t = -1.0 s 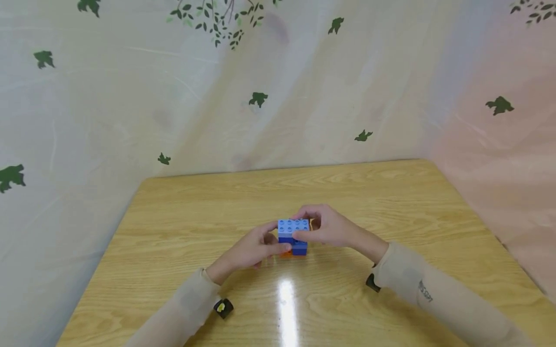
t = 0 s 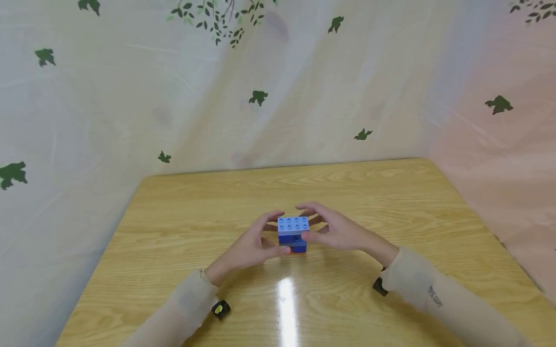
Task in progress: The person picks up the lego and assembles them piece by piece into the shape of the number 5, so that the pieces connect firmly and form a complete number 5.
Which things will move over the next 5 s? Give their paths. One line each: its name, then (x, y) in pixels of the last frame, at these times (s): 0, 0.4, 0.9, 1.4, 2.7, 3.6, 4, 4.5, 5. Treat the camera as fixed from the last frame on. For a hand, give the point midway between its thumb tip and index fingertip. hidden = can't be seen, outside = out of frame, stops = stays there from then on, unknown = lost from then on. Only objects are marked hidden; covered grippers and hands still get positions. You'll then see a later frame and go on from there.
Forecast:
light blue 2x4 lego brick: (293, 226) (293, 226) (294, 225) (295, 227) (289, 195) (288, 192) (288, 193) (288, 197) (289, 198)
blue and orange lego assembly: (294, 243) (293, 244) (294, 244) (295, 244) (291, 223) stops
left hand: (288, 230) (284, 226) (285, 229) (285, 230) (281, 196) (280, 197) (280, 198) (283, 203) (284, 203)
right hand: (300, 221) (302, 225) (303, 227) (303, 227) (297, 196) stops

